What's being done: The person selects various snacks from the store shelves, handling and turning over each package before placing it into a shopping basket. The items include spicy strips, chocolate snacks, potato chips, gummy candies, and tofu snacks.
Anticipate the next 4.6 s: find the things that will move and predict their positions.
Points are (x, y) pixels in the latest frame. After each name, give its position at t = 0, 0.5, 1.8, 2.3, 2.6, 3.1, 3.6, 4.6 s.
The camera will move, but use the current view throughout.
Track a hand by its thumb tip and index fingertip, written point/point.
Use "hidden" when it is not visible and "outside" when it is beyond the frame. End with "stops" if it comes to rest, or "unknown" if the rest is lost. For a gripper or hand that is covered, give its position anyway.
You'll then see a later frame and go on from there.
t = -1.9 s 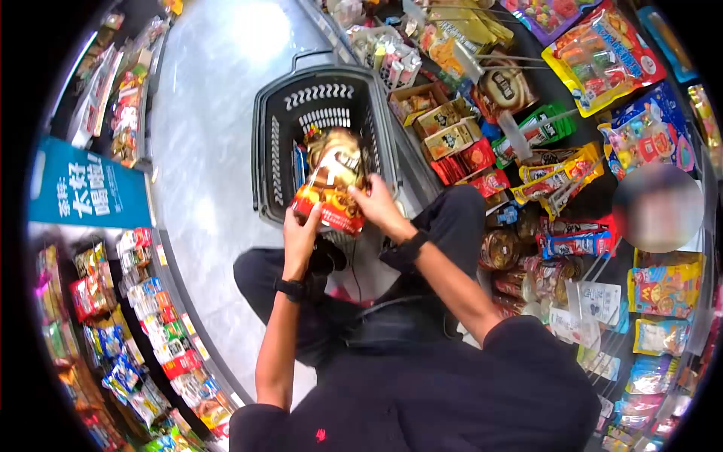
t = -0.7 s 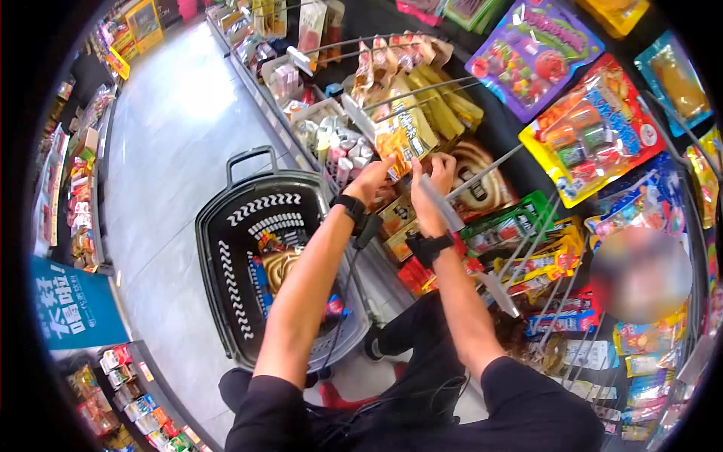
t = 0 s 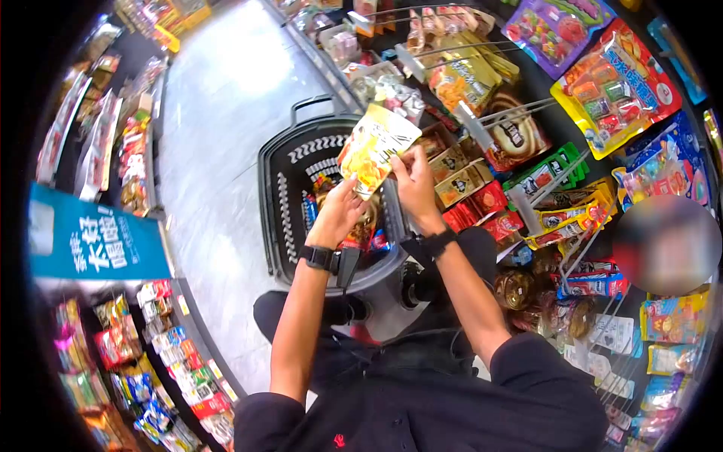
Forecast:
gold and orange snack pouch: (377, 149) (338, 250) (350, 259) (332, 186) stops
long yellow and red snack packet: (567, 224) (567, 224) (567, 224) (567, 224) (567, 224) (567, 224) (572, 214) (475, 285)
left hand: (352, 177)/(362, 174) (315, 356)/(282, 346) (316, 285)/(319, 279) (278, 232)/(264, 214) (344, 271)/(336, 244) (504, 305)/(505, 287) (563, 243)/(562, 225) (473, 347)/(462, 332)
right hand: (393, 157)/(401, 162) (388, 305)/(375, 268) (355, 263)/(355, 254) (313, 321)/(315, 304) (341, 368)/(343, 347) (499, 314)/(502, 300) (563, 239)/(576, 232) (492, 315)/(490, 302)

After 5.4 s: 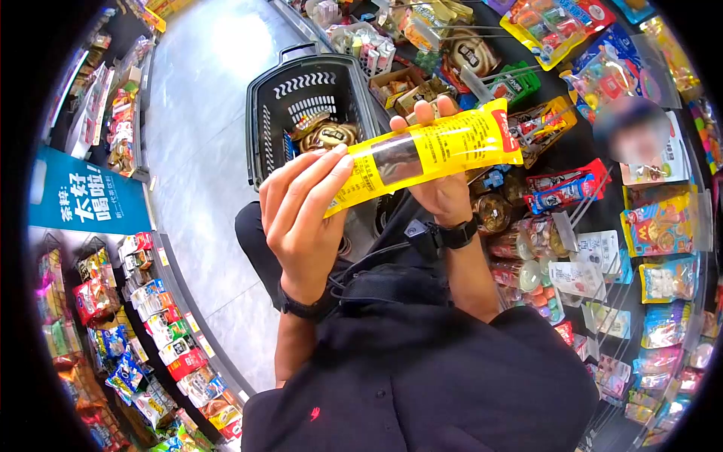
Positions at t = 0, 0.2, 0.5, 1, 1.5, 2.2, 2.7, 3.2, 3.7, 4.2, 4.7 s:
long yellow and red snack packet: (416, 156) (402, 150) (365, 151) (310, 150) (293, 154) stops
long blue and red snack packet: (561, 195) (561, 195) (561, 195) (561, 195) (561, 195) (567, 192) (557, 195) (531, 228) (508, 250) (468, 186) (427, 141)
left hand: (338, 185)/(346, 159) (342, 179)/(338, 152) (355, 178)/(353, 174) (315, 153)/(309, 149) (336, 126)/(336, 117) (540, 207)/(550, 187) (546, 215)/(558, 192) (532, 257)/(531, 236) (503, 285)/(504, 256) (476, 212)/(481, 215) (397, 170)/(426, 180)
right hand: (442, 175)/(436, 95) (419, 157)/(403, 92) (359, 152)/(352, 147) (301, 136)/(303, 141) (358, 134)/(357, 133) (570, 196)/(581, 203) (585, 198)/(588, 197) (568, 223)/(571, 219) (547, 251)/(553, 239) (503, 199)/(510, 159) (443, 147)/(459, 113)

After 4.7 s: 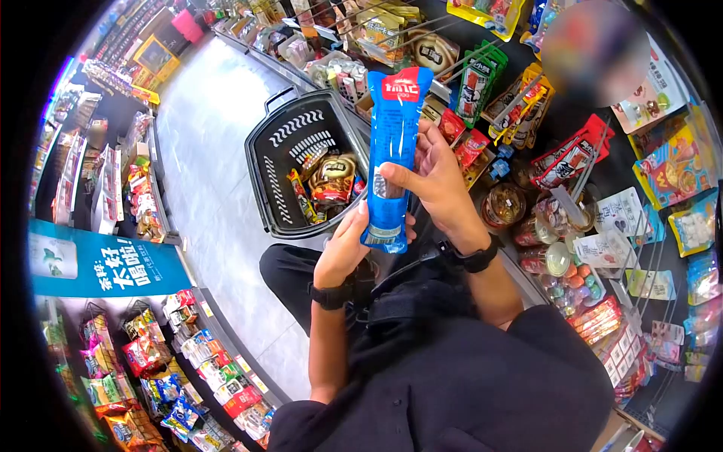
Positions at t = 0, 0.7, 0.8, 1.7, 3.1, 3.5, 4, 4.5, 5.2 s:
long blue and red snack packet: (391, 158) (348, 174) (348, 185) (358, 185) stops
long yellow and red snack packet: (521, 108) (521, 108) (521, 108) (521, 108) (462, 127) (445, 159) (387, 192) (355, 194) (340, 173)
left hand: (359, 198)/(397, 197) (342, 197)/(321, 195) (338, 199)/(322, 196) (327, 150)/(328, 152) (445, 146)/(443, 120) (425, 188)/(417, 159) (367, 240)/(366, 215) (309, 245)/(338, 226) (323, 194)/(307, 184)
right hand: (380, 168)/(399, 125) (340, 173)/(339, 177) (334, 179)/(335, 183) (383, 200)/(387, 198) (483, 124)/(491, 120) (464, 146)/(468, 138) (373, 180)/(370, 154) (318, 185)/(319, 161) (318, 168)/(321, 165)

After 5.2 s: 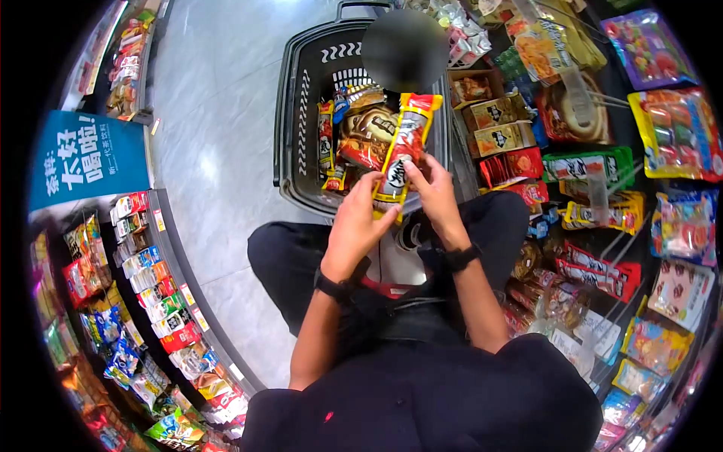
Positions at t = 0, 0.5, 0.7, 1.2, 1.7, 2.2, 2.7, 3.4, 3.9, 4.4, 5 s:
long yellow and red snack packet: (403, 156) (348, 145) stops
green spicy strip packet: (585, 167) (585, 167) (585, 167) (585, 167) (597, 171) (564, 175) (529, 245) (521, 262) (545, 344) (541, 295) (513, 294)
left hand: (396, 204)/(379, 176) (388, 185)/(382, 162) (473, 213)/(473, 189) (568, 233)/(571, 215) (584, 199)/(595, 160) (560, 204)/(563, 171) (508, 286)/(510, 241) (472, 351)/(461, 332) (444, 375)/(457, 387) (462, 371)/(465, 360) (475, 369)/(474, 351)
right hand: (406, 164)/(405, 155) (410, 184)/(411, 167) (515, 230)/(516, 218) (597, 218)/(604, 213) (620, 186)/(626, 189) (592, 196)/(588, 203) (601, 270)/(594, 272) (490, 340)/(506, 297) (504, 393)/(546, 346) (503, 370)/(531, 328) (505, 360)/(518, 333)

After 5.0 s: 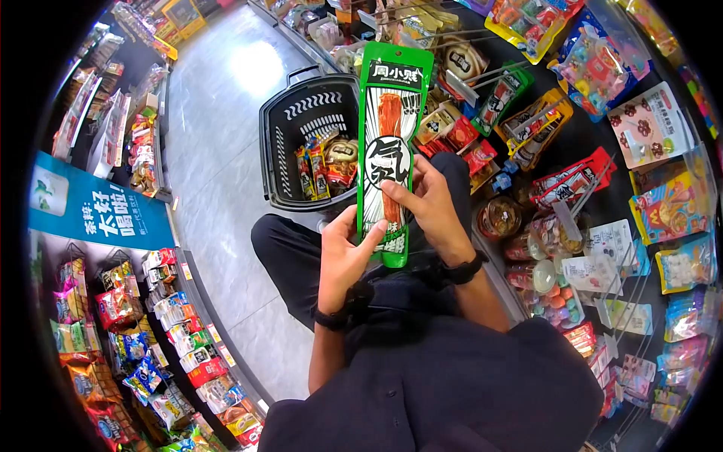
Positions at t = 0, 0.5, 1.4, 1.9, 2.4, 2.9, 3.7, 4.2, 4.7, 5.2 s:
green spicy strip packet: (390, 156) (390, 157) (395, 162) (393, 160) (390, 161) (378, 176) (336, 134) stops
left hand: (385, 222)/(382, 211) (387, 222)/(384, 214) (390, 225)/(394, 221) (388, 225)/(391, 220) (390, 224)/(391, 218) (375, 228)/(375, 220) (308, 145)/(294, 135) (123, 189)/(121, 146) outside/(298, 448) (487, 206)/(494, 193)
right hand: (384, 184)/(390, 166) (386, 183)/(392, 165) (394, 176)/(398, 166) (392, 178)/(396, 164) (393, 176)/(396, 160) (374, 179)/(376, 170) (328, 118)/(334, 115) (374, 6)/(254, 16) unknown

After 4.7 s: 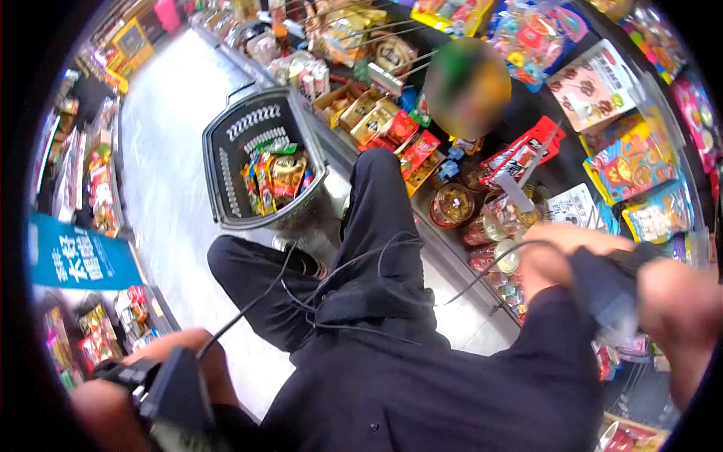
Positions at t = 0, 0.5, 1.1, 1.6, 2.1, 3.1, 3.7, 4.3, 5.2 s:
white pear lollipop pouch: (594, 86) (594, 86) (594, 86) (594, 86) (577, 105) (402, 124) (350, 158) (267, 165) hidden
left hand: (137, 422)/(101, 385) (412, 187)/(418, 173) (545, 164)/(555, 135) (576, 111)/(582, 101) (553, 99)/(551, 105) (360, 207)/(322, 177) (289, 222)/(271, 229) (245, 178)/(244, 190) (307, 84)/(308, 71)

